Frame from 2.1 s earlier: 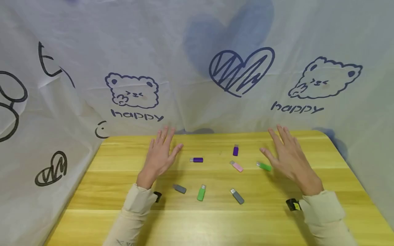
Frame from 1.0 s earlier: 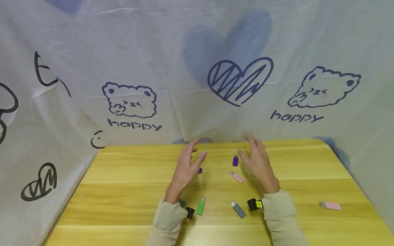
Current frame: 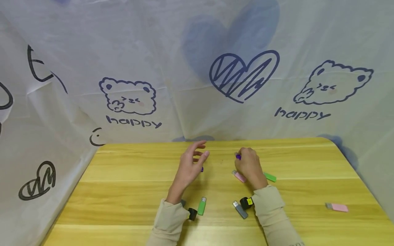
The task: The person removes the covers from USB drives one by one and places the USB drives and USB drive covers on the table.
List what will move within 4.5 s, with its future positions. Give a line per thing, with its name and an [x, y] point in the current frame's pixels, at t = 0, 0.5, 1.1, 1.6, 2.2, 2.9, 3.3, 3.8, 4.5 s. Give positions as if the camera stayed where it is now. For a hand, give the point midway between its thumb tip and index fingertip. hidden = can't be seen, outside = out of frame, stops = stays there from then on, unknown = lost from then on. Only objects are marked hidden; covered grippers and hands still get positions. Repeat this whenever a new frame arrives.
purple USB drive: [238, 157] [246, 150] [229, 150] [219, 154] [221, 155] [221, 156] [231, 153] [238, 155] [236, 155]
clear USB drive cover: [240, 149] [240, 146] [224, 148] [214, 152] [215, 153] [215, 154] [205, 148] [204, 149] [205, 152]
left hand: [206, 146] [205, 144] [210, 148] [212, 150] [213, 152] [213, 152] [203, 148] stops
right hand: [235, 155] [239, 148] [227, 149] [217, 153] [217, 154] [218, 154] [227, 152] [233, 151] [232, 150]

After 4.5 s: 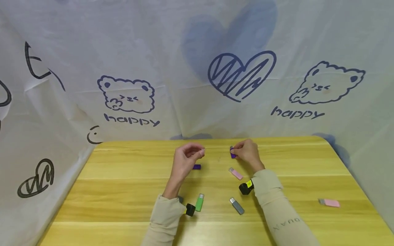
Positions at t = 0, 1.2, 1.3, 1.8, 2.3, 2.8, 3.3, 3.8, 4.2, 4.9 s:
clear USB drive cover: [203, 150] [212, 151] [215, 151] [222, 153] stops
green USB drive: [268, 175] [268, 175] [268, 175] [268, 175] [268, 175] [268, 175] [268, 175] [263, 174] [262, 172] [258, 160]
clear USB drive cover: hidden [259, 171] [259, 171] [259, 171] [259, 171] [259, 171] [259, 171] [258, 171] [258, 171] [253, 156]
left hand: [203, 149] [210, 151] [212, 150] [219, 150] [220, 150] [214, 145] [203, 150] [201, 150] [203, 150] [205, 150]
right hand: [230, 149] [253, 150] [256, 151] [267, 157] [268, 161] [266, 158] [261, 161] [257, 168] [257, 171] [253, 157]

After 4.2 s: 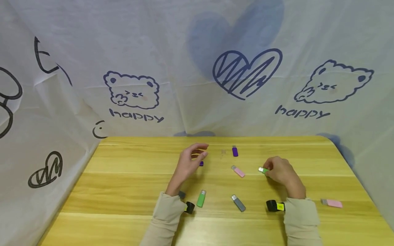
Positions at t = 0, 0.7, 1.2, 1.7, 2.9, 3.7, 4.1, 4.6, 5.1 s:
green USB drive: [265, 171] [261, 158] [246, 154] [228, 157] [226, 158] [237, 155] [253, 150] stops
clear USB drive cover: [261, 169] [257, 155] [240, 153] [223, 155] [220, 157] [211, 153] stops
left hand: [206, 148] [208, 148] [213, 149] [218, 152] [219, 154] [210, 151] stops
right hand: [260, 169] [256, 155] [242, 153] [226, 155] [223, 155] [233, 153] [248, 149] stops

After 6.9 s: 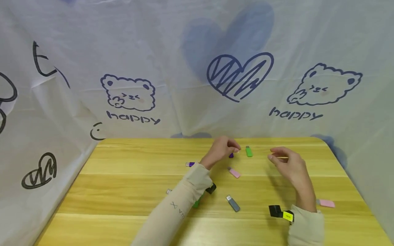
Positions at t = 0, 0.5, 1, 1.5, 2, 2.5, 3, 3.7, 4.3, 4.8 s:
pink USB drive: [235, 174] [235, 174] [235, 174] [235, 174] [235, 174] [235, 174] [233, 172] [233, 170] [232, 159] [222, 159]
clear USB drive cover: [230, 169] [230, 169] [230, 169] [230, 169] [230, 169] [230, 169] [229, 168] [228, 168] [225, 158] [216, 156]
left hand: [236, 148] [240, 151] [239, 151] [234, 141] [209, 142] [201, 145] [198, 145] [202, 147] [207, 151] [214, 155]
right hand: [265, 151] [277, 153] [280, 154] [275, 151] [257, 150] [237, 156] [228, 166] [228, 167] [224, 156] [218, 156]

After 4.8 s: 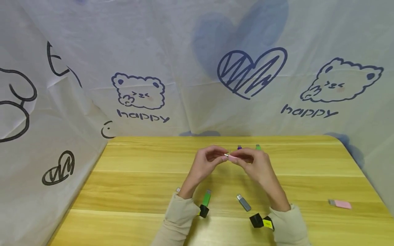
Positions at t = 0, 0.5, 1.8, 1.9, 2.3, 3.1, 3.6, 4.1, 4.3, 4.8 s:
pink USB drive: [233, 158] [231, 159] [231, 161] [232, 161] [240, 159] [234, 149] [221, 148] stops
clear USB drive cover: [227, 155] [224, 157] [225, 159] [225, 159] [213, 154] [203, 149] [201, 150] [200, 151] [200, 151] [204, 151]
left hand: [225, 154] [224, 155] [224, 157] [224, 157] [214, 152] [201, 148] [201, 149] [200, 149] [199, 149] [203, 149]
right hand: [228, 155] [227, 156] [226, 158] [226, 158] [234, 157] [231, 146] [218, 144] [217, 147] [219, 145] [241, 146]

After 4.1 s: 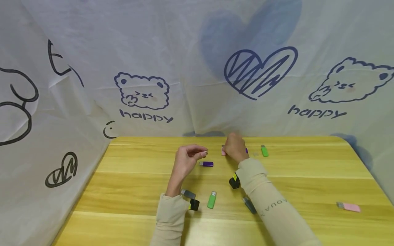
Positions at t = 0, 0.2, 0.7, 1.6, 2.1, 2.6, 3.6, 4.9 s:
clear USB drive cover: [206, 152] [205, 153] [209, 153] [216, 151] stops
gray USB drive: [249, 206] [249, 206] [249, 206] [249, 206] [249, 206] [249, 206] [249, 206] [249, 185]
left hand: [205, 150] [204, 150] [208, 150] [216, 148] [214, 145] [209, 145] [208, 148] [211, 148]
right hand: [222, 148] [224, 146] [248, 148] [286, 151] [285, 150] [276, 151] [249, 182] [243, 182]

